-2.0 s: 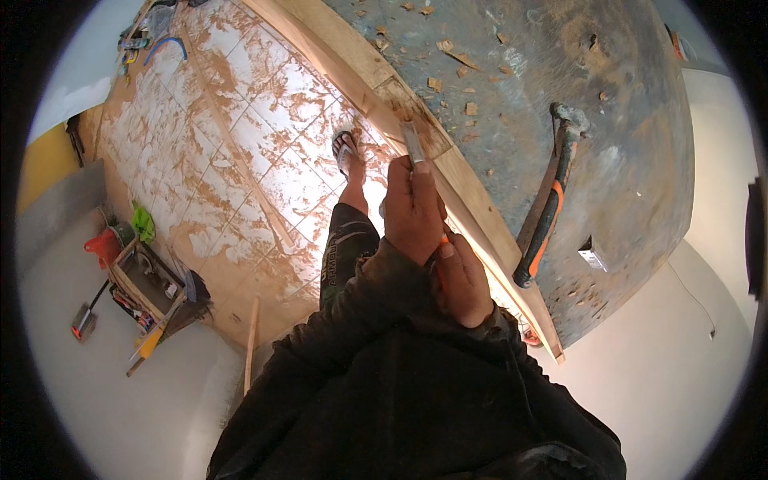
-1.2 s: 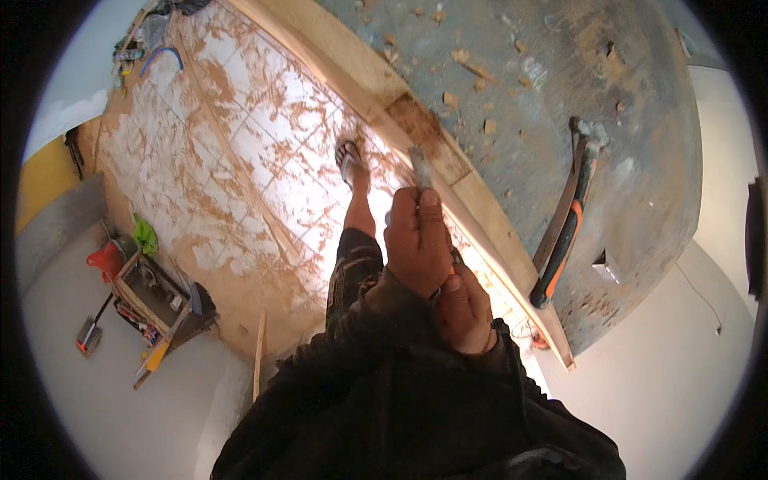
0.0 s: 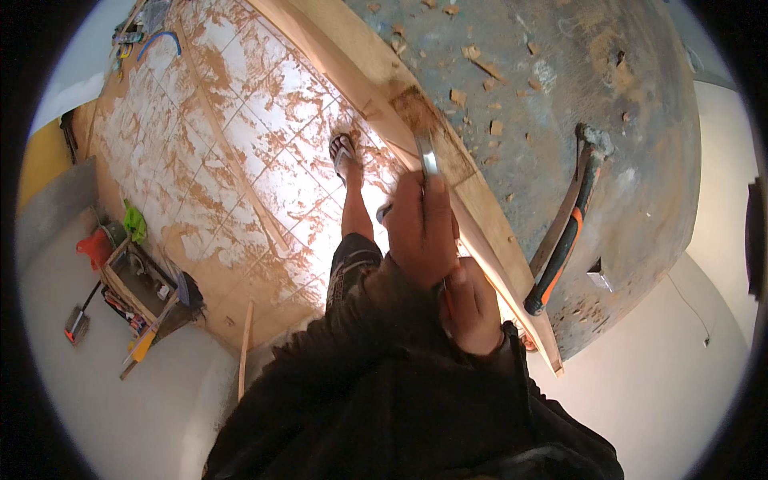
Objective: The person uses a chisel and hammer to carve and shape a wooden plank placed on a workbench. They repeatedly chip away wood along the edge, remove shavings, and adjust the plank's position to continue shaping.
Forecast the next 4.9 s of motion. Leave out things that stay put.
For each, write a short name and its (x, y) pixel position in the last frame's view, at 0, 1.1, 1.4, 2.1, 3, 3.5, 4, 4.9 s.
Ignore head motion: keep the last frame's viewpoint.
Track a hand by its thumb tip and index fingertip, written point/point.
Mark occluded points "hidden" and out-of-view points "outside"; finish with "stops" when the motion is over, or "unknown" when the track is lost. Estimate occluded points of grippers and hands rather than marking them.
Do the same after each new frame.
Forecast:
wood chisel with orange handle: (442, 226) (439, 219) (433, 209) (434, 218) (426, 183) (438, 217) (442, 209) (427, 188)
left hand: (434, 166)/(442, 186) (425, 157)/(431, 183) (422, 143)/(431, 178) (421, 147)/(432, 180) (417, 141)/(431, 165) (424, 164)/(433, 190) (427, 172)/(433, 165) (412, 140)/(429, 161)
right hand: (462, 260)/(447, 277) (450, 260)/(430, 249) (451, 244)/(434, 268) (457, 245)/(445, 270) (456, 239)/(441, 265) (463, 251)/(452, 278) (469, 257)/(457, 278) (452, 235)/(440, 257)

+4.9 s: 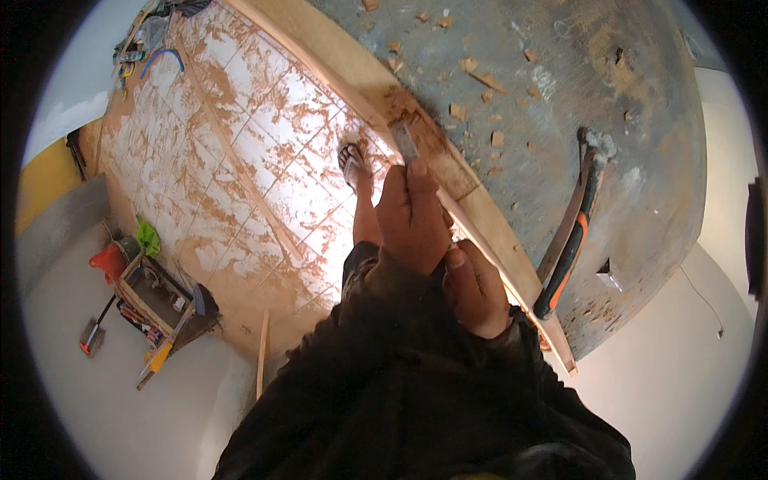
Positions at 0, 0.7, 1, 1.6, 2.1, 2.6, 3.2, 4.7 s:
wood chisel with orange handle: (434, 211) (451, 250) (449, 237) (449, 234) (444, 221) (443, 207) (465, 230) (490, 255)
left hand: (417, 167)/(436, 185) (440, 194)/(442, 218) (440, 195)/(447, 219) (434, 176)/(441, 203) (421, 151)/(426, 186) (427, 158)/(428, 182) (454, 173)/(455, 203) (473, 211)/(480, 229)
right hand: (460, 255)/(450, 275) (462, 287)/(444, 274) (467, 282)/(456, 301) (468, 272)/(453, 291) (459, 254)/(448, 282) (465, 249)/(458, 264) (484, 269)/(475, 285) (513, 308)/(514, 275)

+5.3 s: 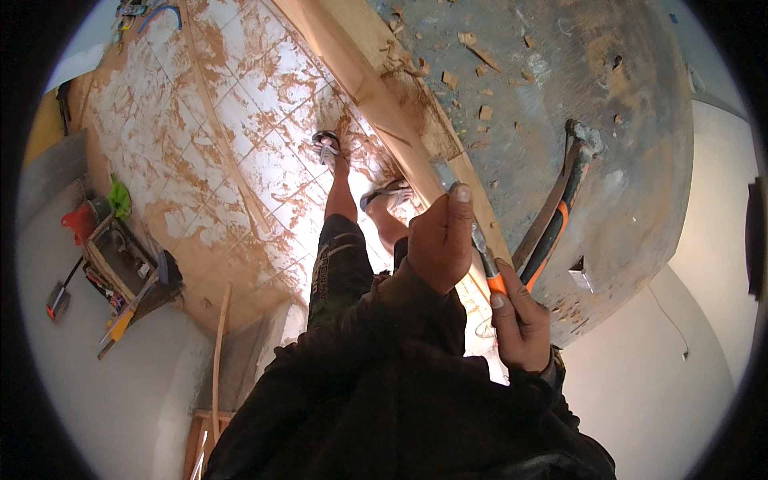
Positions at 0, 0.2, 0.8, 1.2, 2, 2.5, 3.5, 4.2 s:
wood chisel with orange handle: (478, 238) (478, 233) (471, 231) (469, 220) (455, 234) (448, 232) (458, 236) (455, 233)
left hand: (458, 182)/(466, 212) (460, 185)/(466, 217) (455, 184)/(457, 208) (451, 177)/(452, 197) (447, 177)/(442, 203) (429, 155)/(436, 173) (442, 176)/(448, 203) (434, 166)/(439, 189)
right hand: (496, 292)/(498, 257) (499, 294)/(501, 258) (488, 282)/(491, 246) (490, 276)/(491, 242) (463, 284)/(457, 271) (458, 272)/(451, 253) (468, 287)/(465, 266) (455, 274)/(452, 255)

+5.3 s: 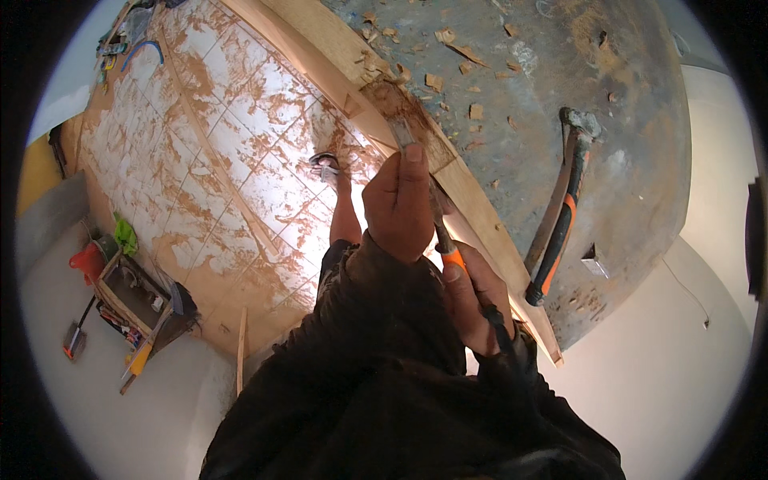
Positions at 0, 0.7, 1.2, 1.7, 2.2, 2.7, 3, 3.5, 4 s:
wood chisel with orange handle: (436, 214) (433, 201) (427, 199) (439, 230) (406, 237) (368, 226) (352, 223) (359, 225) (366, 227)
left hand: (421, 159)/(435, 191) (410, 135)/(421, 173) (400, 128)/(412, 170) (421, 167)/(425, 203) (408, 185)/(419, 210) (402, 180)/(405, 199) (399, 177)/(398, 196) (403, 187)/(400, 204) (409, 193)/(405, 211)
right hand: (454, 274)/(446, 262) (448, 264)/(443, 249) (440, 257)/(430, 246) (447, 281)/(439, 267) (400, 295)/(399, 284) (328, 271)/(323, 259) (291, 263)/(291, 251) (300, 256)/(302, 243) (305, 244)/(312, 232)

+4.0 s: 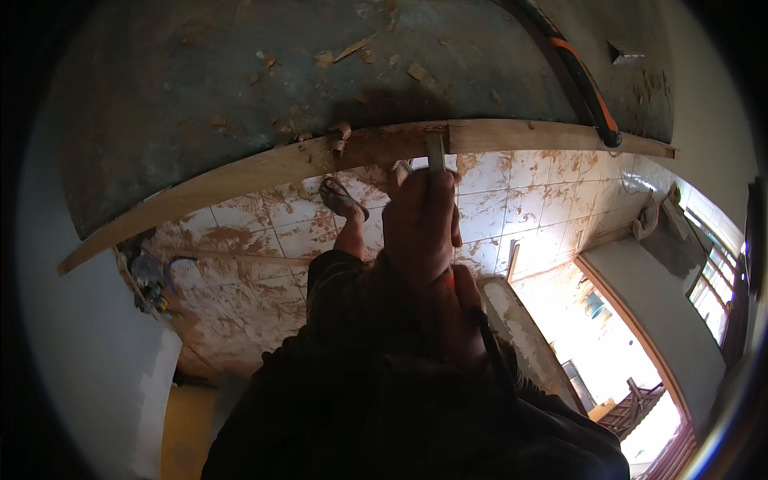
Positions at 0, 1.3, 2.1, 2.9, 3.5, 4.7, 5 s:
wood chisel with orange handle: (444, 232) (417, 244) (408, 256) (394, 257) (368, 250) (367, 235) (364, 238)
left hand: (444, 183)/(456, 192) (414, 186)/(431, 196) (398, 190)/(415, 199) (377, 196)/(397, 202) (349, 181)/(373, 184) (281, 85)/(280, 56) (294, 106)/(300, 70)
right hand: (420, 283)/(416, 268) (394, 279)/(396, 260) (397, 314)/(401, 293) (382, 317)/(388, 295) (361, 317)/(367, 294) (371, 292)/(366, 296) (372, 298)/(368, 307)

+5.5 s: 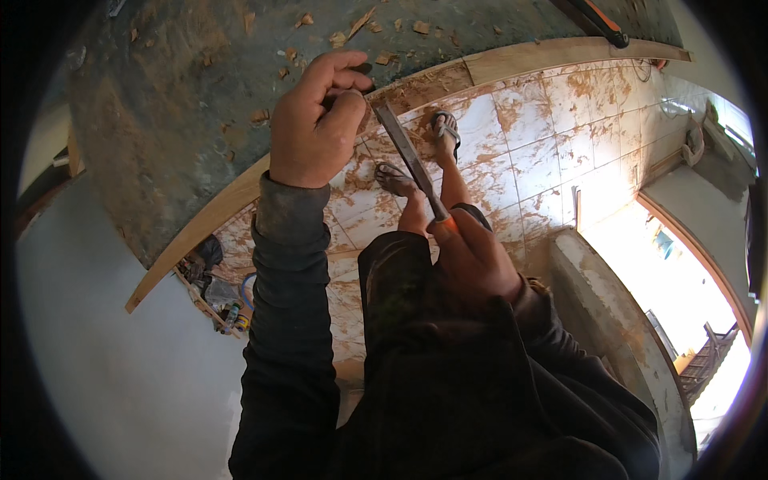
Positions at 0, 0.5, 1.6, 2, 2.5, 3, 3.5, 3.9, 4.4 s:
wood chisel with orange handle: (422, 180) (453, 186) (445, 180) (425, 185) (420, 188) (460, 190) (450, 172) (472, 171) (476, 171)
left hand: (348, 95)/(359, 58) (406, 122)/(389, 75) (338, 76)/(323, 40) (343, 93)/(354, 51) (343, 89)/(348, 50) (395, 99)/(392, 77) (392, 78)/(384, 66) (405, 103)/(393, 79) (407, 106)/(392, 81)
right hand: (443, 232)/(442, 234) (462, 238)/(462, 246) (462, 225)/(459, 235) (436, 237)/(439, 243) (432, 238)/(436, 245) (471, 240)/(472, 253) (458, 219)/(455, 235) (482, 219)/(483, 237) (485, 217)/(480, 238)

